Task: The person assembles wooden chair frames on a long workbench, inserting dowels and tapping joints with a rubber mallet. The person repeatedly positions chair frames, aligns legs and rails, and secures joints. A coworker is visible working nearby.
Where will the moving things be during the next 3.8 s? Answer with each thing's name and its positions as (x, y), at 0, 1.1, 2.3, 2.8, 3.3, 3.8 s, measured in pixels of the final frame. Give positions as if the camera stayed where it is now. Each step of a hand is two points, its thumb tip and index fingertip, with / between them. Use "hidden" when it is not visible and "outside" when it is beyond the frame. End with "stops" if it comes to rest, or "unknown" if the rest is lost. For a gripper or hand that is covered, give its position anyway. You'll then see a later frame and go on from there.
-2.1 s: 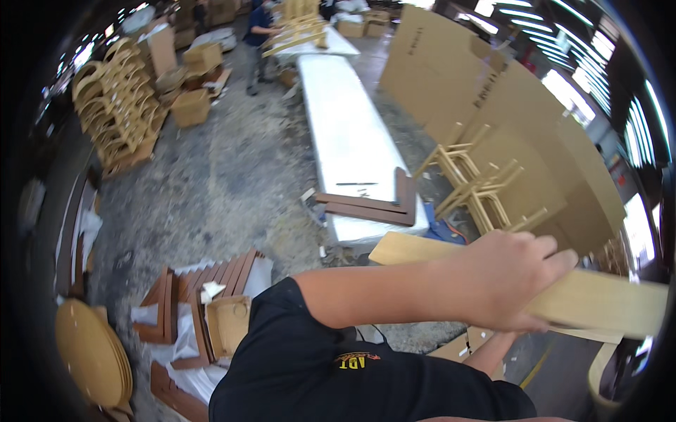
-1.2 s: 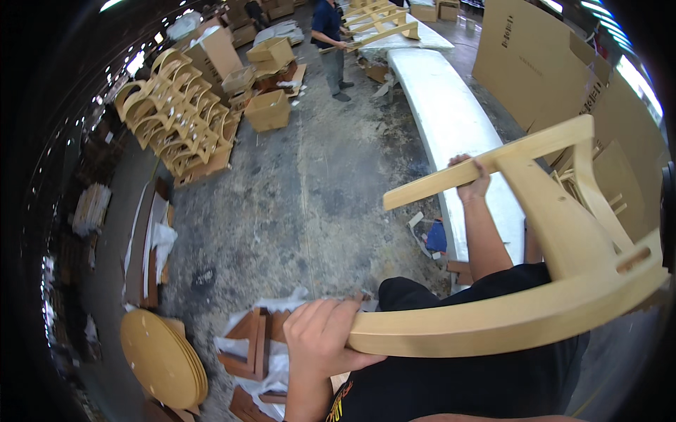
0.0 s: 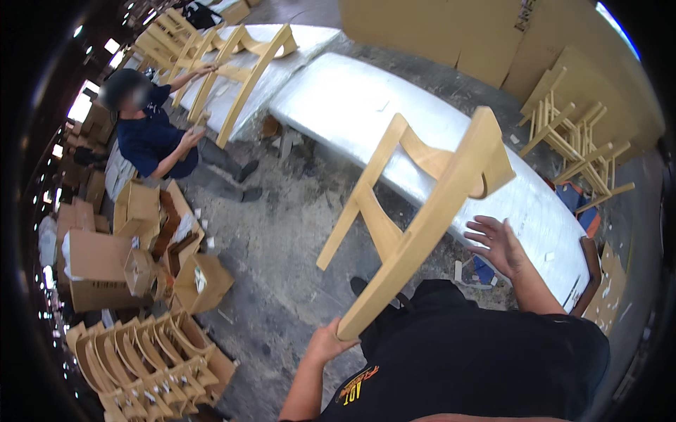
light wooden chair back frame: (382, 227) (336, 106) (323, 87) (335, 89) stops
left hand: (357, 340)/(342, 323) (352, 199)/(351, 187) (261, 144)/(252, 148) (278, 132)/(279, 130) (458, 203)/(445, 176) (469, 219)/(448, 182)
right hand: (506, 217)/(477, 219) (413, 85)/(417, 98) (362, 135)/(373, 145) (413, 278)/(412, 290) (449, 324)/(445, 327) (538, 317)/(536, 320)

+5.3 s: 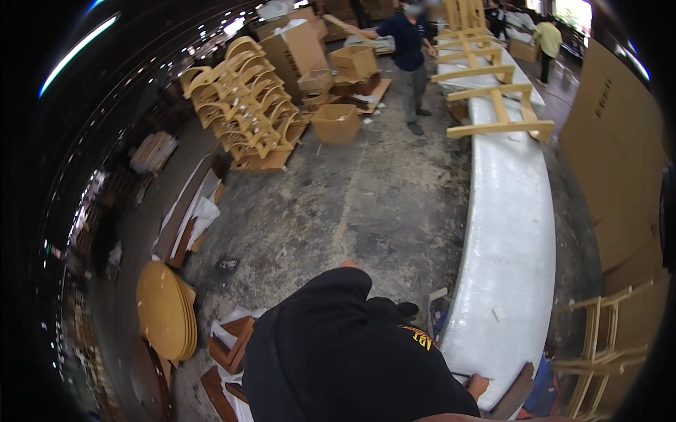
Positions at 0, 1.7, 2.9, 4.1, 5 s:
handful of small metal bolts: hidden hidden hidden (364, 66) (394, 56)
left hand: (359, 266)/(356, 269) (341, 292)/(340, 296) (349, 172)/(351, 173) (366, 68)/(365, 70) (398, 56)/(398, 58)
right hand: (475, 375)/(472, 377) (484, 386)/(479, 388) (448, 267)/(451, 271) (412, 131)/(412, 132) (373, 102)/(370, 102)

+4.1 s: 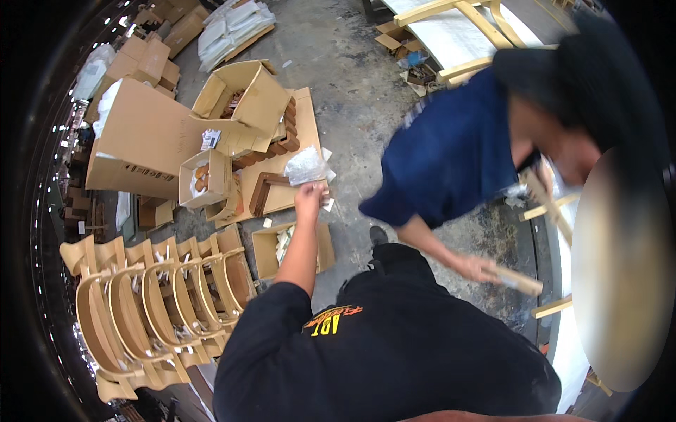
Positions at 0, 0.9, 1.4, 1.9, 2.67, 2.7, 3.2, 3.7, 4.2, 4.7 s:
handful of small metal bolts: (319, 191) (354, 80) (311, 14) outside outside outside outside outside hidden hidden
small metal bolt: hidden hidden (411, 18) outside outside outside outside outside hidden hidden
left hand: (320, 182)/(319, 184) (360, 73)/(361, 78) (311, 10)/(313, 13) outside outside outside outside outside outside outside
right hand: (474, 309)/(476, 313) (368, 237)/(362, 245) (411, 17)/(413, 19) outside outside outside outside outside outside outside

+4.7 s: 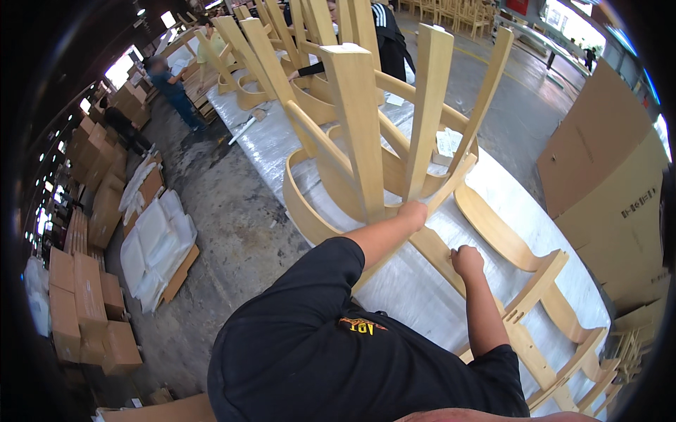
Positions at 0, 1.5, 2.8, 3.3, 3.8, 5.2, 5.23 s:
handful of small metal bolts: hidden hidden (417, 212) (393, 259) (378, 270) (471, 275) (474, 276)
left hand: (423, 217)/(422, 216) (425, 214)/(421, 215) (419, 212)/(407, 213) (402, 261)/(395, 267) (389, 277)/(382, 278) (474, 288)/(464, 280) (475, 289)/(468, 278)
right hand: (454, 253)/(462, 256) (452, 253)/(459, 252) (451, 254)/(450, 252) (488, 291)/(487, 289) (481, 283)/(489, 294) (500, 319)/(501, 320) (503, 318)/(502, 320)

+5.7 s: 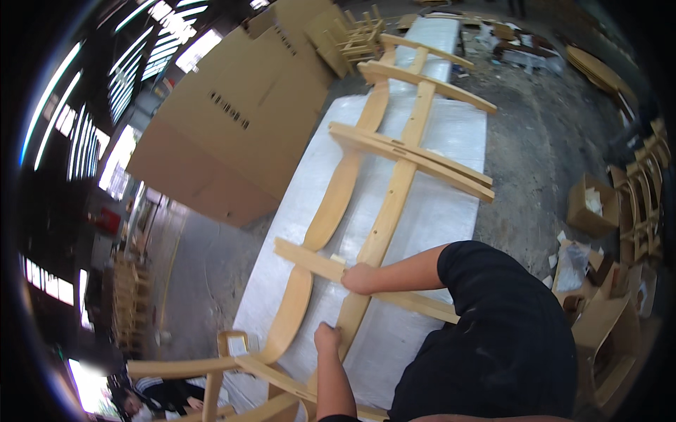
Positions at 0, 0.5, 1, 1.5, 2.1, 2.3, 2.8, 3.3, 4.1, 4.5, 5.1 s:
right hand: (354, 285)/(356, 284) (358, 290)/(357, 288) (353, 289)/(353, 288) (356, 287)/(356, 286) (353, 287)/(355, 285) (351, 283)/(355, 279) (351, 283)/(354, 276) (350, 287)/(350, 284) (350, 279)/(350, 277) (349, 268)/(348, 264) (350, 276)/(355, 265)

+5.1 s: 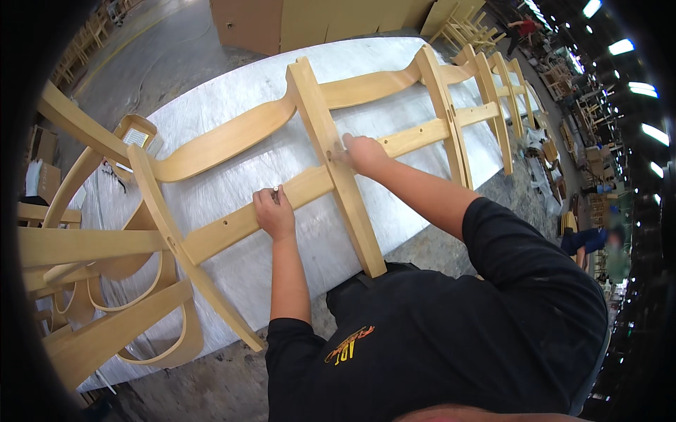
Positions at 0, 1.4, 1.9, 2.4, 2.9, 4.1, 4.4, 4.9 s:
handful of small metal bolts: (275, 194) (385, 197) (338, 165) (319, 155) (332, 145) (328, 148) (323, 153) (326, 155)
small metal bolt: (340, 151) (412, 190) (394, 137) hidden hidden hidden (372, 142) hidden
left hand: (282, 186)/(277, 191) (387, 194)/(378, 191) (352, 154)/(345, 164) (328, 145)/(319, 158) (329, 135)/(332, 153) (338, 151)/(325, 153) (334, 156)/(323, 155) (338, 148)/(323, 164)
right hand: (340, 152)/(351, 148) (415, 193)/(409, 192) (396, 134)/(395, 134) (370, 141)/(369, 142) (373, 138)/(373, 138) (378, 143)/(378, 144) stops

